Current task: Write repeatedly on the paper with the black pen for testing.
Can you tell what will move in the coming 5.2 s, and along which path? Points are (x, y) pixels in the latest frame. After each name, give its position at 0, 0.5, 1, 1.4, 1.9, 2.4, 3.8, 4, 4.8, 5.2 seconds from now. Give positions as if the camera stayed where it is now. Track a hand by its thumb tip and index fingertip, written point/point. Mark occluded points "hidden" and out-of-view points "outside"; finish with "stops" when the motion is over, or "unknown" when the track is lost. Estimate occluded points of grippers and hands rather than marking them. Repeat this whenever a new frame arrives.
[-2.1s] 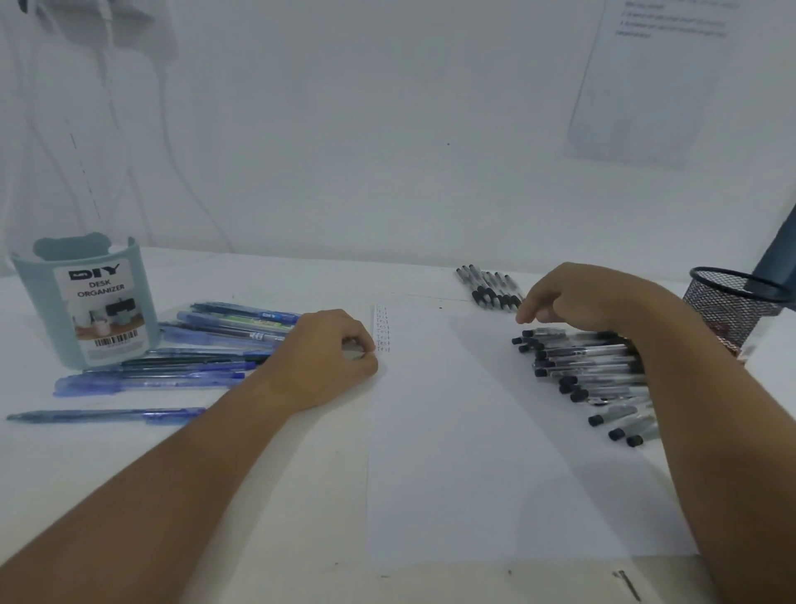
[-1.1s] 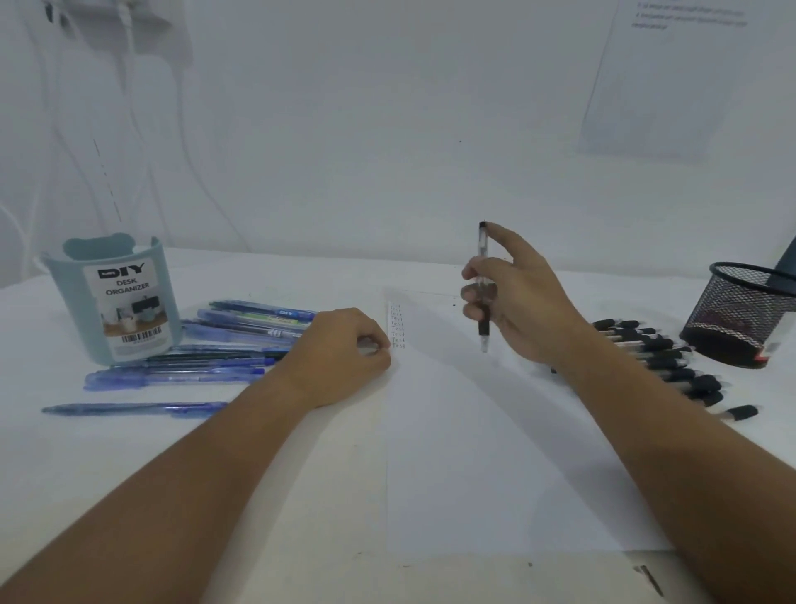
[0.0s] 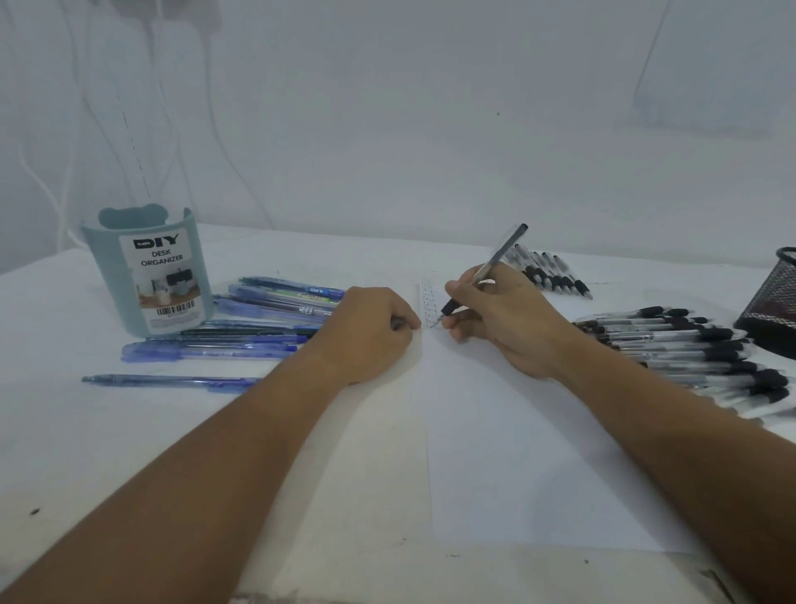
black retractable pen: (480, 275) (478, 275) (478, 278) (482, 277) (480, 273) (488, 275) (527, 267) (529, 265) (555, 239) (552, 261)
left hand: (398, 320)/(419, 320) (401, 320)/(422, 320) (400, 320)/(422, 321) (399, 321)/(421, 322) (398, 320)/(421, 322) (400, 321)/(421, 321) (415, 325)/(424, 325) (429, 329)/(431, 331) (442, 335)/(440, 338) (431, 322)/(437, 326)
right hand: (446, 286)/(463, 281) (442, 312)/(460, 287) (441, 313)/(458, 289) (446, 312)/(464, 289) (446, 313)/(461, 289) (450, 312)/(468, 290) (523, 232)/(507, 248) (518, 234)/(506, 253) (576, 242)/(579, 238) (549, 257)/(563, 259)

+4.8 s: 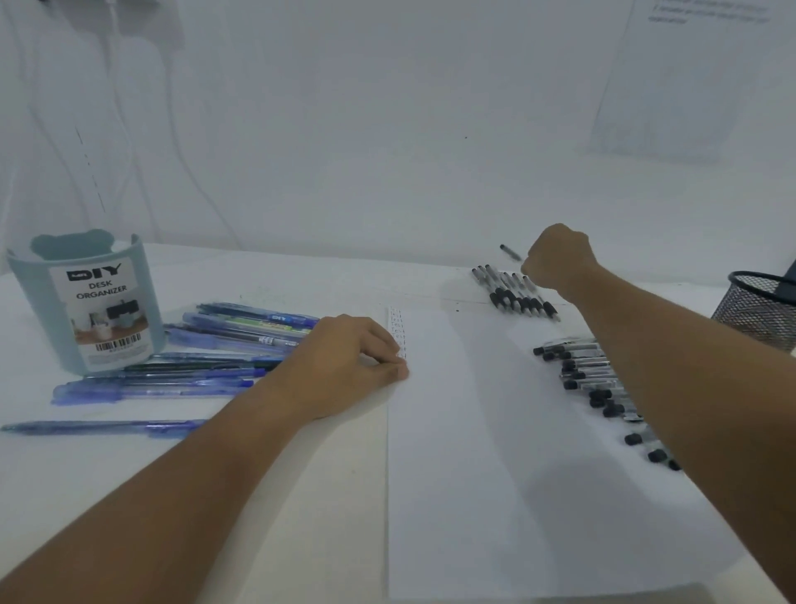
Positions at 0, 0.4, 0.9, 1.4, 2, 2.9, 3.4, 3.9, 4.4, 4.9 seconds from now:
black retractable pen: (522, 262) (520, 283) hidden hidden hidden hidden hidden hidden hidden hidden
black retractable pen: (575, 341) (575, 341) (575, 341) (593, 350) (500, 267) (491, 328) (459, 311) (443, 310) stops
left hand: (408, 364)/(406, 367) (397, 351)/(404, 354) (395, 350)/(403, 352) (381, 350)/(396, 347) (368, 343)/(390, 341) (365, 347)/(385, 339) (365, 346)/(386, 340) stops
right hand: (543, 265)/(545, 262) (518, 279)/(530, 282) (565, 305)/(532, 324) (575, 326)/(539, 339) (499, 252)/(476, 244) (475, 294)/(470, 260) (462, 272)/(464, 297) (410, 341)/(432, 315) stops

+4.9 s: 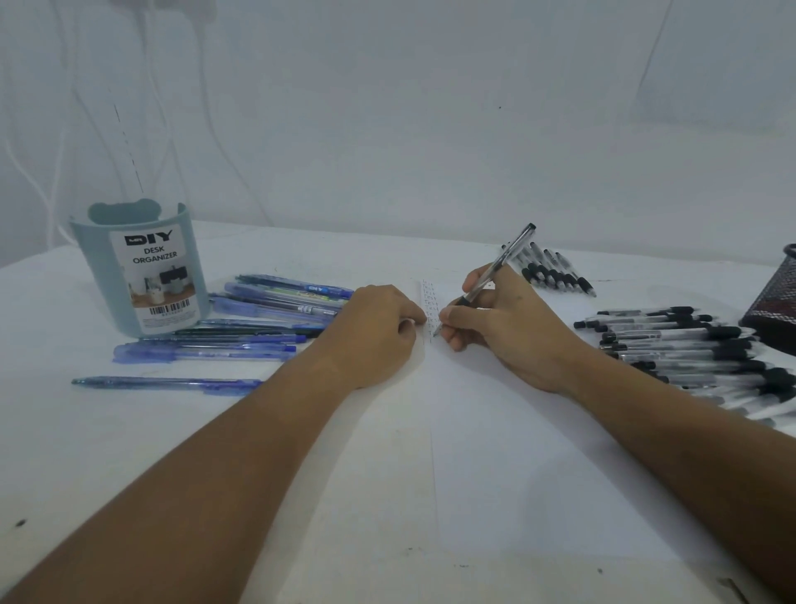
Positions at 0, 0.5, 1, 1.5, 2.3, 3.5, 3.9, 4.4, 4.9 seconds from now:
black retractable pen: (485, 279) (486, 279) (492, 280) (489, 279) (538, 272) (567, 262) (570, 267) hidden hidden
black retractable pen: (650, 311) (650, 311) (650, 311) (650, 311) (650, 311) (650, 311) (650, 311) (647, 313) (628, 288)
right hand: (446, 315)/(469, 290) (450, 318)/(469, 289) (453, 318)/(473, 290) (451, 318)/(469, 291) (545, 226)/(506, 245) (582, 255)/(579, 250) (592, 255)/(579, 259) (640, 290)/(601, 304) (602, 283)/(586, 288)

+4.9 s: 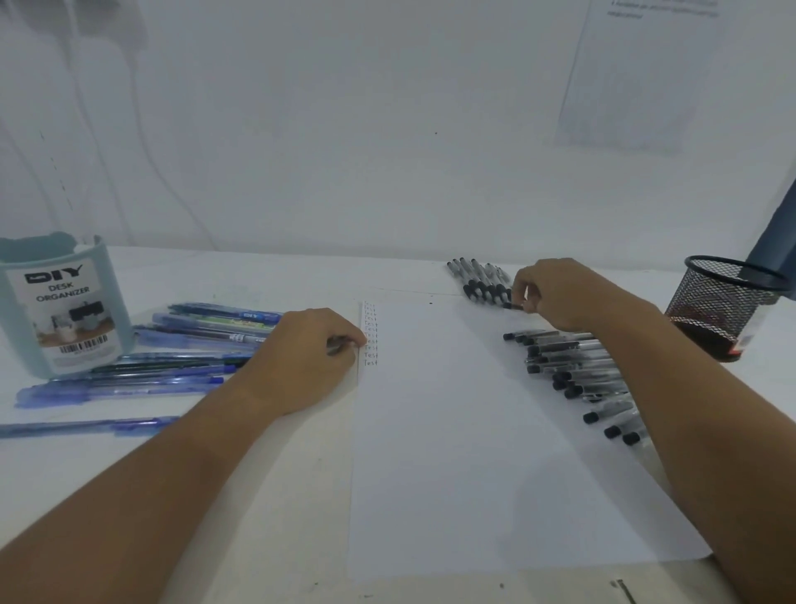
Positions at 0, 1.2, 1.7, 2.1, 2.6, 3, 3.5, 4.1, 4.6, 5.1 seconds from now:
black retractable pen: (547, 303) (462, 271) (409, 305) (405, 309) (404, 310) (406, 307) (412, 306) (416, 307) (417, 305) (455, 307)
right hand: (533, 297)/(518, 303) (462, 232)/(454, 254) (380, 335)/(402, 311) (379, 347)/(398, 319) (378, 349)/(395, 324) (378, 346)/(396, 321) (384, 349)/(400, 323) (387, 347)/(404, 320) (388, 347)/(403, 320) (444, 277)/(426, 292)

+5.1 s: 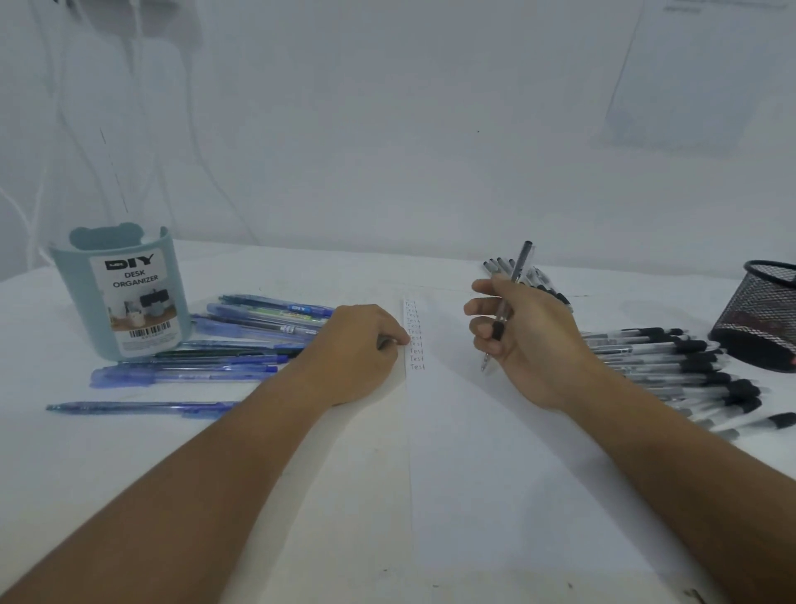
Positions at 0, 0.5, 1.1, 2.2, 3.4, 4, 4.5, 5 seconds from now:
black retractable pen: (507, 305) (513, 296) (551, 258) (545, 282) hidden hidden hidden hidden
black retractable pen: (624, 333) (624, 333) (624, 333) (612, 334) (573, 275) (535, 276) (462, 317) (456, 324)
right hand: (493, 275)/(473, 290) (510, 261)/(489, 275) (559, 263)/(562, 262) (599, 318)/(559, 330) (552, 249)/(548, 202) (515, 235)/(506, 255) (433, 335)/(450, 318) (428, 352)/(449, 325)

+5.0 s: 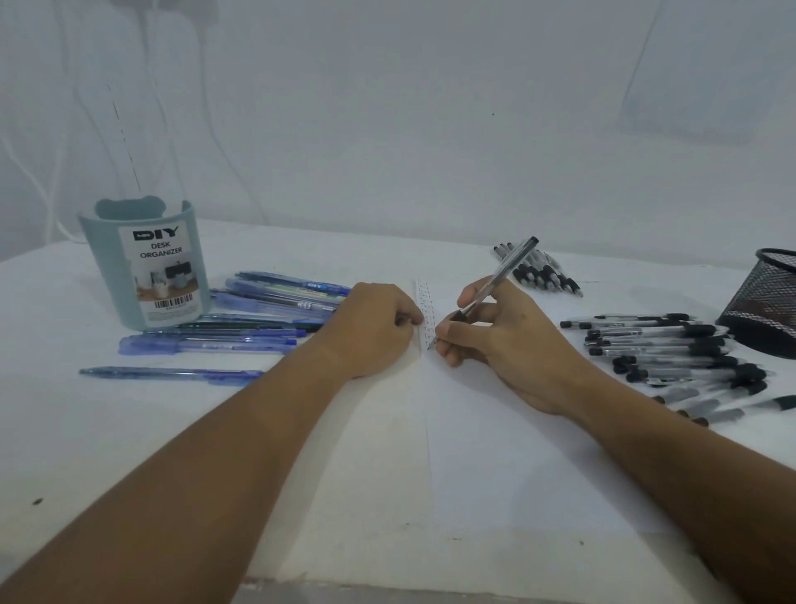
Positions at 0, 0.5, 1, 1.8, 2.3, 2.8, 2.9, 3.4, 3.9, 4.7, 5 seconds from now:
black retractable pen: (484, 293) (482, 294) (483, 291) (499, 292) (494, 294) (516, 283) (521, 287) (526, 300) (590, 231) (561, 271) (564, 271)
left hand: (399, 316)/(422, 315) (398, 314)/(421, 314) (398, 314)/(421, 314) (397, 314)/(420, 314) (398, 316)/(422, 315) (399, 314)/(423, 313) (399, 315)/(423, 314) (399, 317)/(423, 315) (413, 321)/(426, 318) stops
right hand: (443, 329)/(464, 304) (441, 331)/(460, 306) (445, 330)/(462, 305) (457, 329)/(477, 303) (455, 332)/(474, 305) (510, 254)/(496, 291) (517, 256)/(504, 291) (525, 262)/(509, 274) (570, 234)/(561, 230) (568, 262)/(566, 269) (577, 257)/(567, 265)

